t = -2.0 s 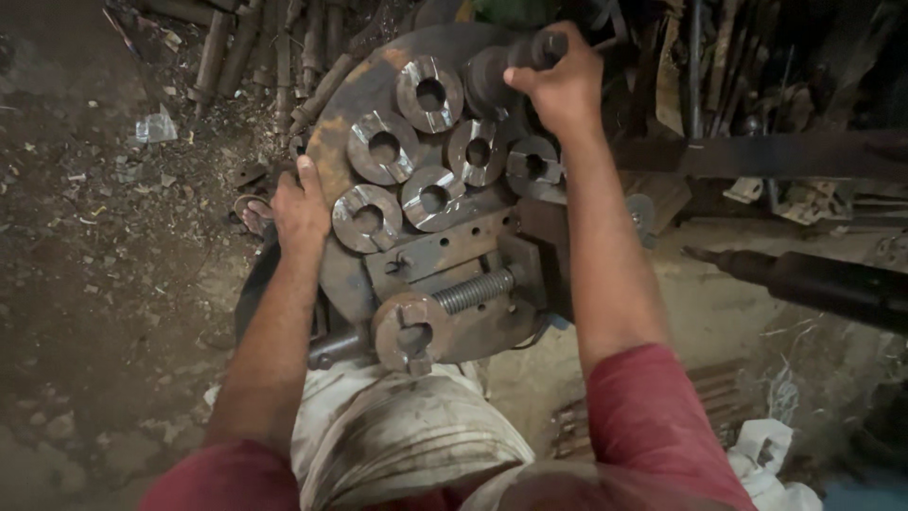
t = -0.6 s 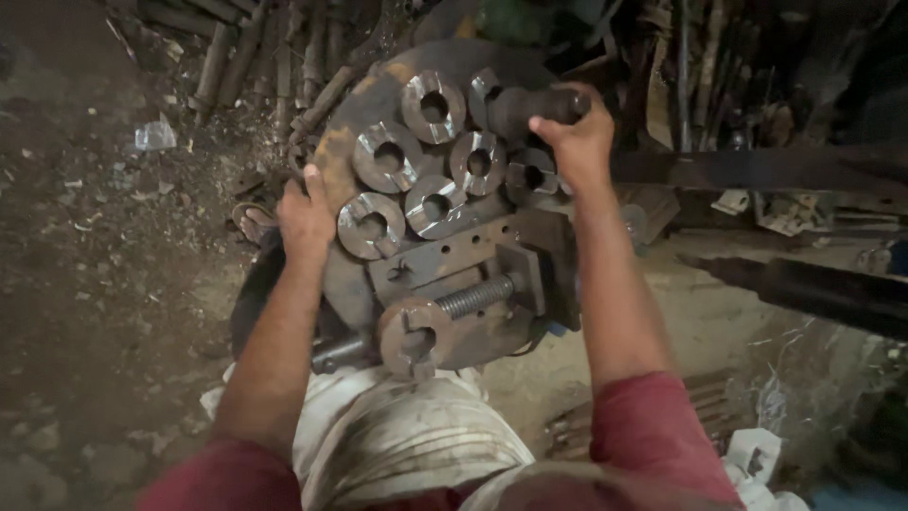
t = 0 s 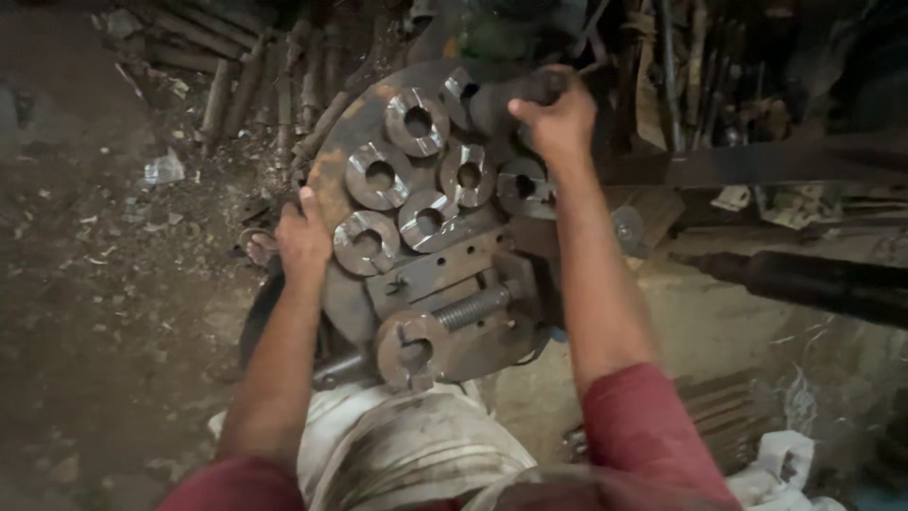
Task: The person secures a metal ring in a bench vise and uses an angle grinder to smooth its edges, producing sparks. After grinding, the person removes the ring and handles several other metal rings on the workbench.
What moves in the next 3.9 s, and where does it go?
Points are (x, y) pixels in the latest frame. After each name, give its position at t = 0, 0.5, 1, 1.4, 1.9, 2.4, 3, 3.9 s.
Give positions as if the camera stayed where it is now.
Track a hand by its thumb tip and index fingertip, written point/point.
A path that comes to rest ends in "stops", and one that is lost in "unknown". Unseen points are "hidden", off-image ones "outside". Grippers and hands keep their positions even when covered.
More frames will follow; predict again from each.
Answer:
dark stepped metal shaft: (512, 99) (589, 111) (568, 118) (568, 121) (569, 117) (569, 64) (566, 113) (531, 354)
left hand: (308, 188)/(300, 207) (308, 189)/(303, 208) (308, 191)/(299, 207) (308, 190)/(299, 205) (310, 189)/(304, 208) (310, 190)/(301, 206) (310, 188)/(302, 204) (201, 236)/(232, 236)
right hand: (519, 107)/(541, 83) (594, 104)/(617, 90) (581, 124)/(597, 94) (573, 110)/(601, 101) (574, 104)/(603, 95) (574, 53)/(606, 33) (580, 99)/(608, 87) (586, 365)/(575, 344)

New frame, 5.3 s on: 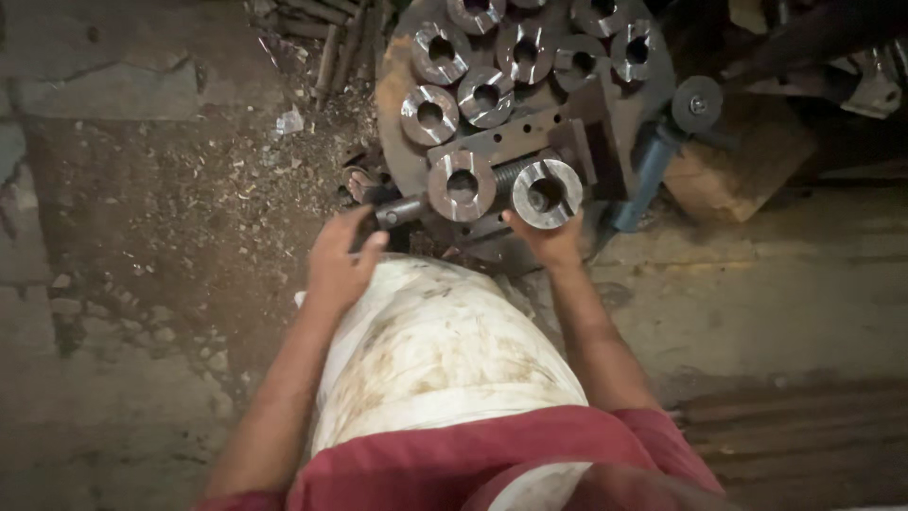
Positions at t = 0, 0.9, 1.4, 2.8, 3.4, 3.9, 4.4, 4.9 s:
dark stepped metal shaft: (546, 199) (533, 190) (499, 186) (488, 180) (483, 179) (481, 187) (483, 184) (480, 171)
left hand: (379, 236)/(364, 207) (398, 241)/(384, 210) (398, 238)/(384, 208) (468, 237)/(434, 152) (468, 235)/(436, 154) (469, 231)/(438, 155) (469, 225)/(439, 155) (467, 223)/(439, 156)
right hand: (505, 213)/(535, 174) (518, 226)/(533, 184) (508, 211)/(519, 164) (489, 154)/(472, 160) (497, 210)/(477, 149) (485, 217)/(486, 159) (478, 209)/(489, 152) (475, 200)/(483, 143)

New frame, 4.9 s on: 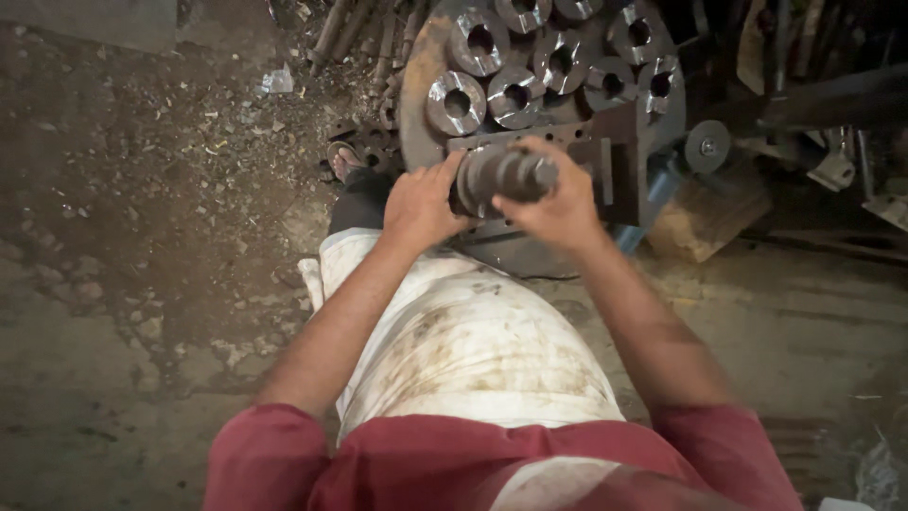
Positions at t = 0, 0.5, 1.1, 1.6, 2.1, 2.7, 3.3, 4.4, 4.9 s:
dark stepped metal shaft: (508, 175) (547, 258) (544, 231) (541, 227) (541, 226) (540, 225) (539, 225) (544, 231) (541, 235)
left hand: (475, 224)/(459, 151) (442, 208)/(487, 154) (428, 198)/(473, 161) (441, 244)/(482, 218) (438, 240)/(481, 214) (473, 210)/(476, 160) (460, 141)/(472, 96) (471, 76)/(464, 13) (451, 69)/(465, 21)
right hand: (497, 203)/(518, 147) (533, 281)/(556, 238) (527, 241)/(558, 213) (523, 235)/(553, 210) (521, 233)/(552, 207) (521, 231)/(549, 205) (519, 229)/(548, 200) (518, 233)/(556, 202) (517, 238)/(552, 209)

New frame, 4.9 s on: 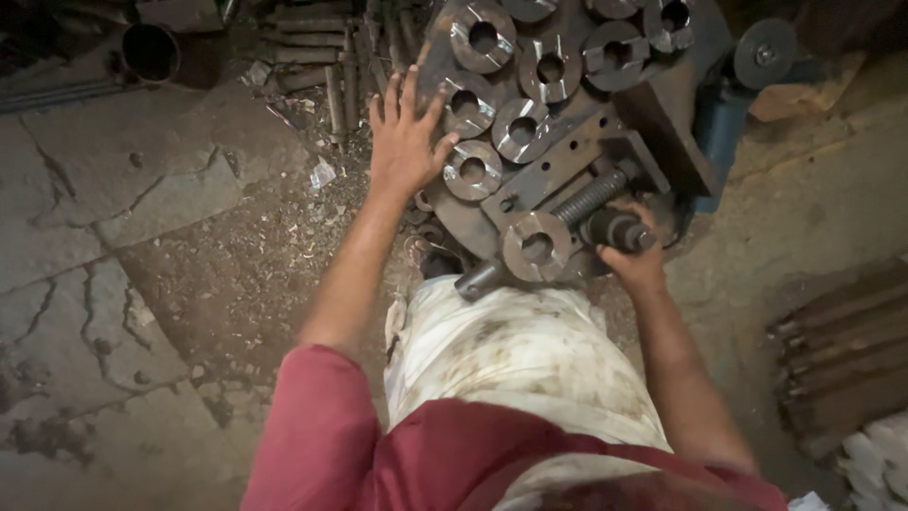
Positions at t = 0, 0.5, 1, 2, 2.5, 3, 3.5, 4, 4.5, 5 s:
left hand: (458, 132)/(449, 84) (470, 194)/(467, 139) (467, 203)/(453, 157) (496, 218)/(494, 178) (512, 193)/(507, 150) (517, 185)/(529, 148) (544, 140)/(552, 90) (553, 138)/(535, 72) (583, 125)/(574, 56) (575, 78)/(572, 5)

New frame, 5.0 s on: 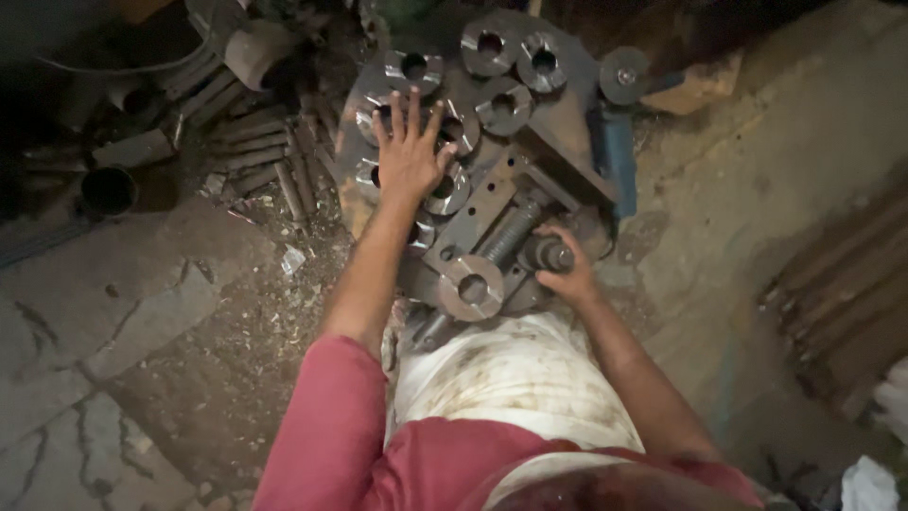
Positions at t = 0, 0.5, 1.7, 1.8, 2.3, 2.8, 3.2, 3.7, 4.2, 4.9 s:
left hand: (469, 135)/(449, 80) (473, 130)/(455, 82) (433, 152)/(402, 116) (432, 152)/(406, 103) (411, 128)/(378, 97) (409, 104)/(365, 66) (435, 77)/(393, 23) (449, 66)/(408, 37) (482, 66)/(450, 33) (509, 145)/(504, 103)

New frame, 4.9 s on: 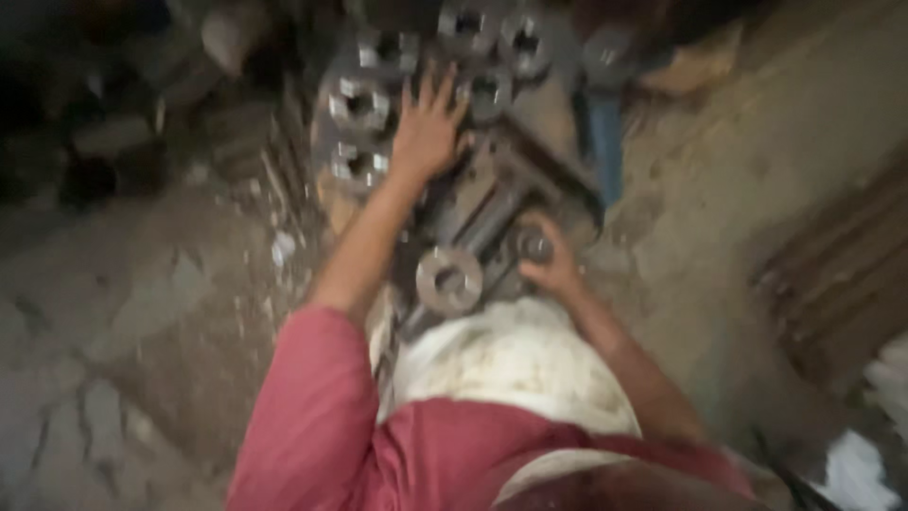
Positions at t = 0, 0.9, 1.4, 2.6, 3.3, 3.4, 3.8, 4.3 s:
dark stepped metal shaft: (531, 246) (513, 264) stops
left hand: (486, 132)/(480, 87) (471, 318)/(430, 252) (474, 318)/(432, 251) (481, 325)/(425, 255) (475, 312)/(434, 251) (473, 307)/(435, 249) (475, 310)/(429, 250) (467, 300)/(431, 249)
right hand: (507, 261)/(517, 206) (448, 320)/(445, 261) (448, 314)/(457, 251) (512, 335)/(482, 303) (455, 308)/(450, 260) (445, 305)/(444, 253) (455, 309)/(459, 263) (442, 263)/(458, 241)

